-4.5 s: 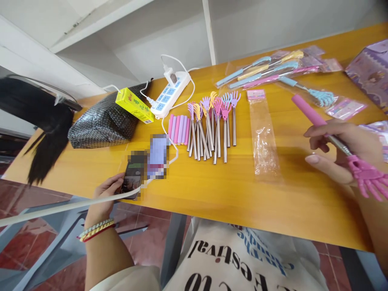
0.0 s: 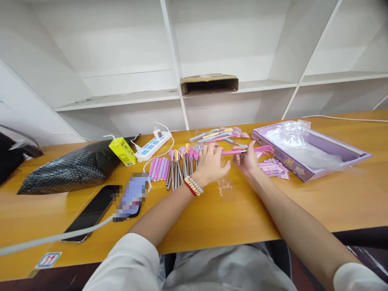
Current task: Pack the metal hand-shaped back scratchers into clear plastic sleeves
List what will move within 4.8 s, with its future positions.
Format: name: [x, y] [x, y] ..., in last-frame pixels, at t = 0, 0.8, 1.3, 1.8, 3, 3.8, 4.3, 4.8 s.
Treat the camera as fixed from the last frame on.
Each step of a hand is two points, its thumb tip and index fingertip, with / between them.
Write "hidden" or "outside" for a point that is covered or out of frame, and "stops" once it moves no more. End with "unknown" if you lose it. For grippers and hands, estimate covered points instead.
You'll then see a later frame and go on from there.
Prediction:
pink hand-shaped metal back scratcher: [247, 150] [235, 152] [242, 152] [230, 152] [243, 151] [239, 147] [231, 156] [232, 159]
pink handle grip: [229, 153] [207, 158] [166, 159] [149, 159] [162, 155] [183, 147] [214, 157] [216, 161]
left hand: [231, 162]/[227, 153] [207, 157]/[199, 166] [159, 154]/[160, 161] unknown
right hand: [254, 139]/[235, 149] [255, 138]/[247, 149] [351, 136]/[332, 143] [325, 133]/[318, 141] [340, 142]/[323, 141] [295, 143]/[303, 140] [243, 155]/[244, 150] [241, 159]/[243, 152]

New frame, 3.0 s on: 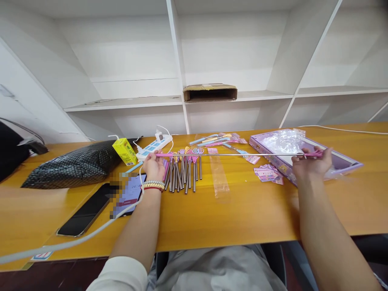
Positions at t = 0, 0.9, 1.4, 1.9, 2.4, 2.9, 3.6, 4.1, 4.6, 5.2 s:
pink hand-shaped metal back scratcher: [239, 154] [235, 150] [228, 159] [228, 162] [241, 166] [250, 163] [245, 167] stops
pink handle grip: [162, 155] [182, 149] [211, 160] [213, 164] [222, 171] [227, 168] [224, 173] stops
left hand: [154, 154]/[152, 154] [173, 149]/[178, 149] [202, 159]/[202, 162] [205, 164]/[205, 167] [218, 174]/[217, 175] [218, 173]/[216, 168] [135, 212]/[113, 204] [137, 198]/[117, 190] unknown
right hand: [331, 150]/[316, 148] [288, 149]/[296, 146] [238, 159]/[240, 154] [237, 163]/[240, 157] [233, 167]/[229, 167] [241, 159]/[236, 164] [234, 165]/[229, 169] stops

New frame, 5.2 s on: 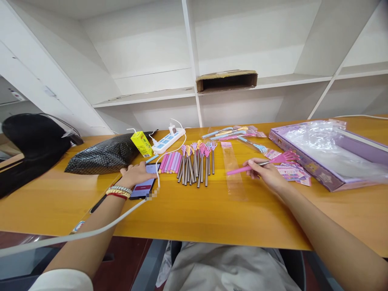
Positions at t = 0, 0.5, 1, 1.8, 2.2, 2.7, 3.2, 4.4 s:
left hand: [157, 174]/[147, 167] [160, 162]/[164, 154] [170, 149]/[170, 151] [168, 155]/[167, 157] [169, 151]/[170, 154] [171, 150]/[174, 153] stops

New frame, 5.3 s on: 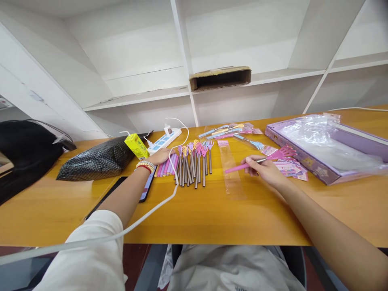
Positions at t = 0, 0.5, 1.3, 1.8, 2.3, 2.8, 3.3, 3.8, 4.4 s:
light blue handle grip: hidden hidden [140, 166] [149, 160] [151, 160] hidden hidden hidden [156, 166]
left hand: [176, 150]/[175, 156] [171, 145]/[176, 152] [168, 156]/[167, 154] [146, 164]/[148, 161] [149, 162]/[147, 160] [158, 162]/[154, 164] [161, 162]/[155, 164] [157, 158]/[155, 159] [177, 279]/[174, 271]

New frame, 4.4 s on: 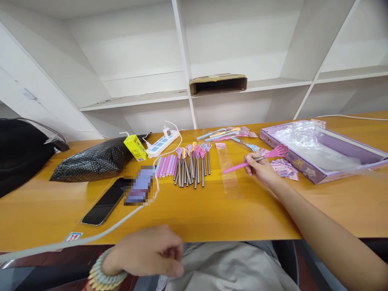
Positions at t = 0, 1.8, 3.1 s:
pink hand-shaped metal back scratcher: [258, 159] [349, 155] [262, 159]
pink handle grip: [235, 167] [198, 146] [160, 166]
left hand: [179, 274]/[175, 268] [200, 151]/[201, 158] [164, 159]/[162, 163]
right hand: [247, 158]/[246, 164] [367, 132]/[356, 147] [262, 144]/[262, 147]

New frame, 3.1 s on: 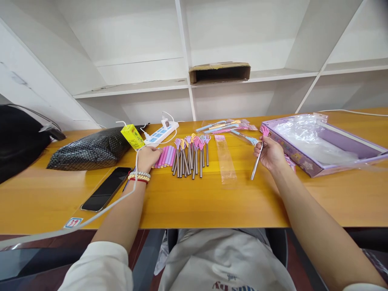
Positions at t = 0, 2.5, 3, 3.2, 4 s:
pink hand-shaped metal back scratcher: [260, 152] [252, 159] stops
left hand: [162, 150]/[161, 154] [122, 145]/[120, 134] [127, 132]/[122, 134] [130, 134]/[124, 139] [141, 141]/[130, 146]
right hand: [261, 137]/[261, 139] [253, 143]/[251, 146] [252, 143]/[251, 146] stops

